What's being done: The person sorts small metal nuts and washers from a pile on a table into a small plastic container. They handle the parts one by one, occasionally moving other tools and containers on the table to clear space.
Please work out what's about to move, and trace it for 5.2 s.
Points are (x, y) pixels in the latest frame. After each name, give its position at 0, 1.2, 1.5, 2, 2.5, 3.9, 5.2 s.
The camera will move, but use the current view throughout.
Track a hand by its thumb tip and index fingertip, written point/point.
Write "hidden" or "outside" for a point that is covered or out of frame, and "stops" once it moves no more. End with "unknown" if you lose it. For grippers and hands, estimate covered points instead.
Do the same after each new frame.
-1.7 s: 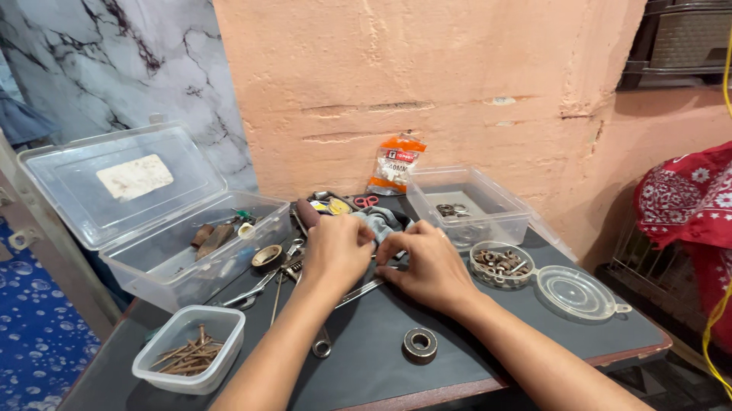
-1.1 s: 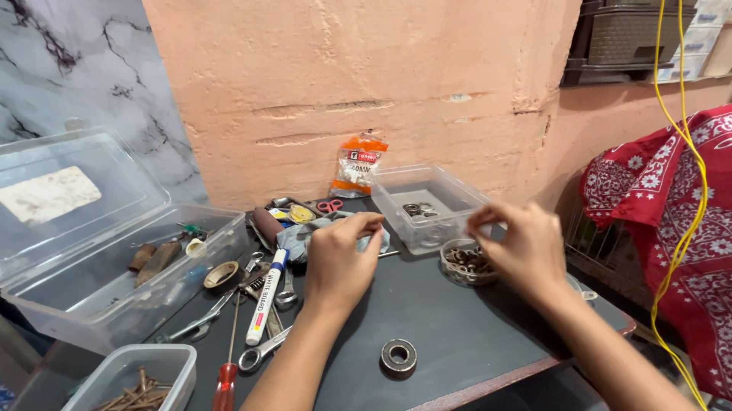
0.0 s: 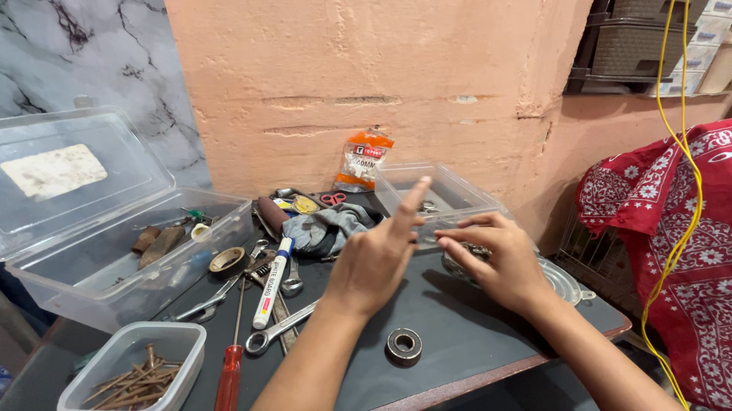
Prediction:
grey cloth rag: (327, 228) (352, 224) (357, 226) (353, 204) (353, 226) (336, 241) (335, 244)
white marker with blue band: (272, 282) (272, 282) (272, 282) (272, 282) (272, 282) (300, 283) (323, 299)
left hand: (415, 242)/(421, 177) (357, 235)/(340, 212) (338, 228)/(335, 213) (334, 194)/(337, 178) (290, 200)/(301, 177) (259, 268)/(268, 264) (242, 284)/(250, 274)
right hand: (446, 247)/(443, 232) (469, 250)/(479, 247) (462, 233)/(469, 221) (355, 212)/(354, 173) (381, 234)/(360, 220) (367, 245)/(353, 231) (366, 247)/(352, 234)

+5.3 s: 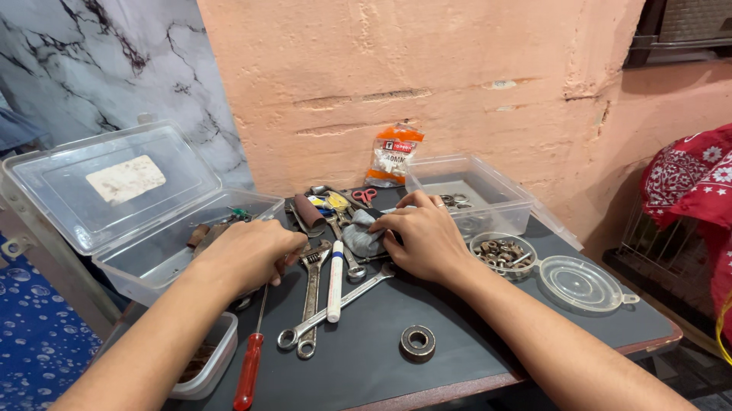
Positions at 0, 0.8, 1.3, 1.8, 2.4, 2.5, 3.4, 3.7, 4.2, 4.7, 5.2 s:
grey cloth rag: (364, 237) (399, 223) (399, 223) (399, 223) (399, 223) (399, 223) (395, 224) (376, 244) (357, 248) (356, 247) (382, 241)
small dark metal nut: hidden (386, 184) (400, 182) (483, 229) hidden hidden hidden hidden hidden hidden hidden
left hand: (276, 267)/(279, 264) (378, 182)/(354, 171) (407, 229)/(401, 209) (406, 248)/(401, 223) (408, 255)/(403, 222) (407, 257)/(403, 222) (379, 231)/(391, 213) (360, 232)/(372, 222) (326, 229)/(315, 228) (319, 222)/(311, 196) (372, 217)/(374, 205)
right hand: (389, 240)/(376, 228) (390, 193)/(383, 172) (400, 188)/(402, 175) (488, 235)/(486, 223) (501, 239)/(486, 226) (507, 246)/(485, 233) (395, 230)/(385, 200) (386, 254)/(387, 230) (362, 275)/(357, 248) (368, 256)/(363, 242) (387, 225)/(382, 215)

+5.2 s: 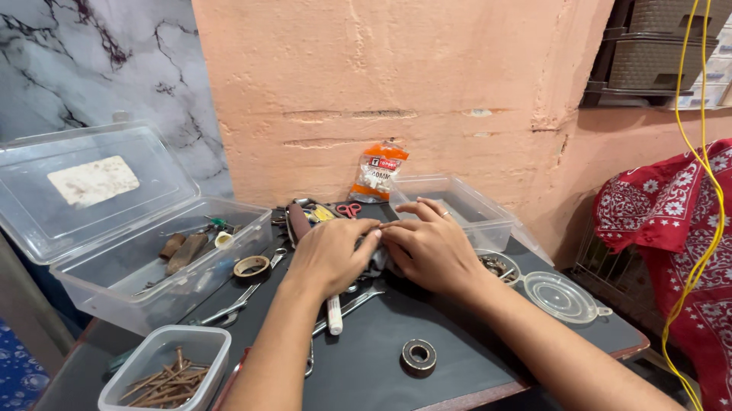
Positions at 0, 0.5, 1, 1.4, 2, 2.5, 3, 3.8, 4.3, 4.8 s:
grey cloth rag: (377, 260) (383, 250) (345, 254) stops
small round plastic container of nuts: (496, 269) (496, 269) (496, 269) (496, 269) (496, 269) (495, 298) (474, 299) (469, 289) (468, 292) (468, 296)
round clear plastic lid: (560, 297) (560, 297) (547, 302) (559, 300) (523, 256) (496, 286) (475, 288) stops
left hand: (374, 235)/(374, 223) (345, 236)/(361, 230) (423, 275)/(412, 255) (419, 275)/(408, 263) (420, 274)/(411, 264) (419, 278)/(414, 268) (444, 287)/(446, 261) (454, 322)/(458, 282) (450, 318)/(456, 282) (452, 315)/(454, 289)
right hand: (388, 244)/(383, 233) (472, 247)/(461, 230) (531, 298)/(532, 276) (555, 311)/(550, 269) (503, 245)/(505, 232) (483, 305)/(481, 270) (478, 327)/(460, 259) (469, 316)/(460, 258) (469, 301)/(460, 257) (470, 303)/(460, 257)

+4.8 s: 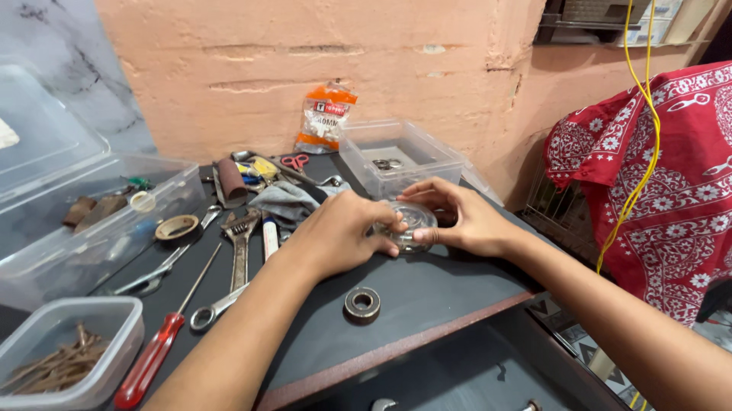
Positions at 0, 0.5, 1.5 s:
small round plastic container of nuts: (407, 231) (426, 220) (452, 270)
left hand: (396, 253)/(398, 227) (406, 252)/(405, 222) (208, 289)/(214, 233)

